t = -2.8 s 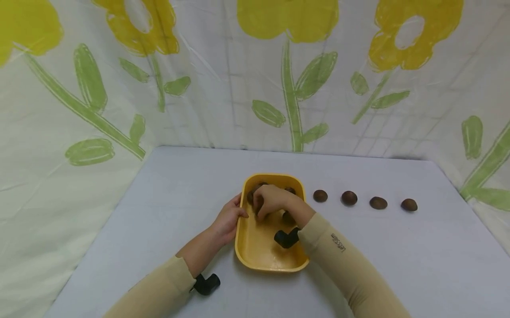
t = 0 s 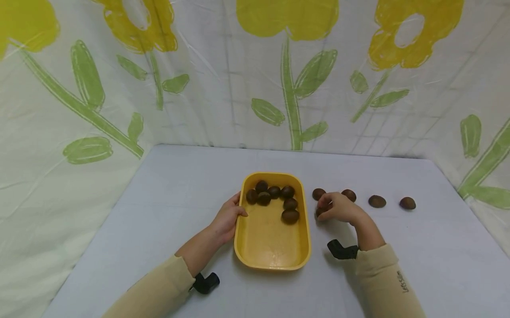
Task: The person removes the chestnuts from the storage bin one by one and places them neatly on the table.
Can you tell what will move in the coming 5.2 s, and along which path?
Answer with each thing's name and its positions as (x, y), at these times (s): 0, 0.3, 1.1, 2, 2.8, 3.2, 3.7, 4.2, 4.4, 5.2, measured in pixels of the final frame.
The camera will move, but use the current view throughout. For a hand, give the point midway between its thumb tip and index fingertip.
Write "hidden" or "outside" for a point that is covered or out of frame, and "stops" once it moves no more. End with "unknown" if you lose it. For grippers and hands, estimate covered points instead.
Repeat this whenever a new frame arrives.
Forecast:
brown chestnut: (264, 198) (264, 198) (264, 198) (264, 198) (264, 198) (262, 199) (262, 198) (265, 198) (274, 192) (316, 186)
right hand: (315, 214) (316, 217) (316, 194) (279, 178) (260, 197) (255, 206) (255, 206) (257, 202) (265, 198) (307, 188)

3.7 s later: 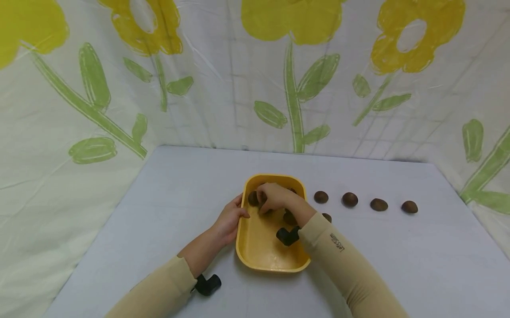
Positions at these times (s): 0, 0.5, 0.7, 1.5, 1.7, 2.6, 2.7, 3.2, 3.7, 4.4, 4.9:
brown chestnut: (264, 200) (267, 199) (276, 194) (319, 188) (331, 187) (352, 204) (352, 206) (351, 214) (351, 219) stops
right hand: (257, 208) (260, 204) (267, 200) (309, 190) (322, 189) (346, 205) (346, 206) (344, 215) (343, 219) (342, 220) (342, 204)

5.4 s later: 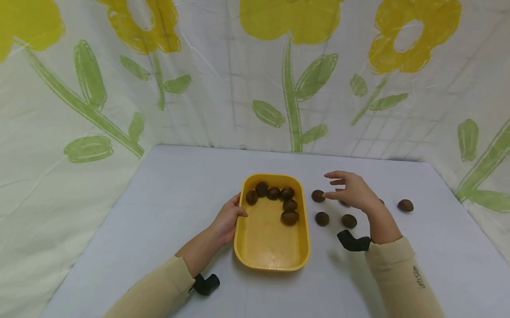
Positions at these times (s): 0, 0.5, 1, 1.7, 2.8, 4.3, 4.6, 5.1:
brown chestnut: (261, 189) (261, 189) (261, 189) (261, 189) (262, 199) (304, 192) (315, 192) (339, 198)
right hand: (321, 185) (285, 179) (267, 188) (268, 199) (255, 209) (295, 195) (307, 194) (329, 199)

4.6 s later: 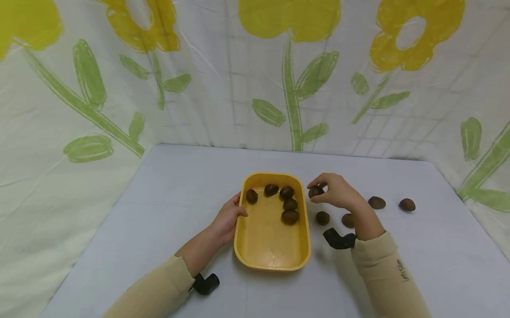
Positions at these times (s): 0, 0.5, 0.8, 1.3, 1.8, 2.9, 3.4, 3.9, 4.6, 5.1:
brown chestnut: (316, 192) (339, 198) (352, 202) (376, 205) (383, 211) (383, 222) stops
right hand: (307, 194) (330, 199) (343, 204) (365, 205) (373, 212) (374, 223) (371, 202) (355, 185) (315, 175) (279, 178)

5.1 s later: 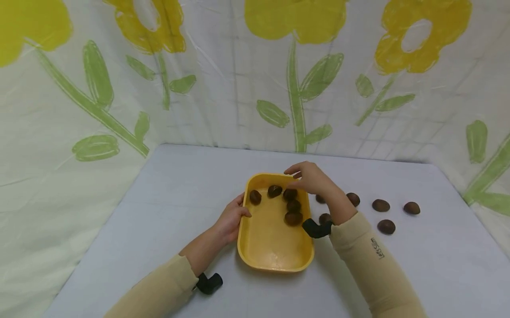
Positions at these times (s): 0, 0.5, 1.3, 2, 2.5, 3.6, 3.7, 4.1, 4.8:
brown chestnut: (274, 191) (274, 191) (271, 192) (274, 191) (293, 184) (350, 176) (357, 177) (374, 186) (414, 208)
right hand: (283, 179) (271, 183) (268, 202) (267, 200) (284, 185) (342, 174) (350, 175) (367, 185) (404, 205)

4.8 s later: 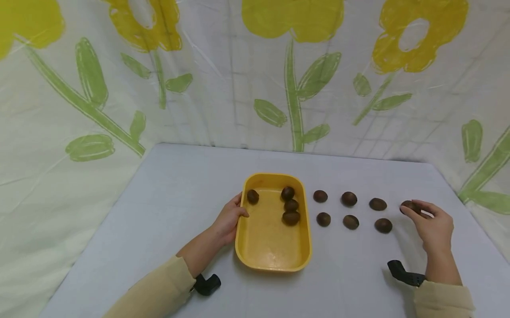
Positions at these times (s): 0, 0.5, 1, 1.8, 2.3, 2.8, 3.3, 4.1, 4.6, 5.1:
brown chestnut: (410, 208) (417, 225) (418, 228) stops
right hand: (401, 204) (411, 221) (414, 225) (422, 215) (399, 184) (342, 172) (293, 172) (255, 186) (248, 198) (246, 200)

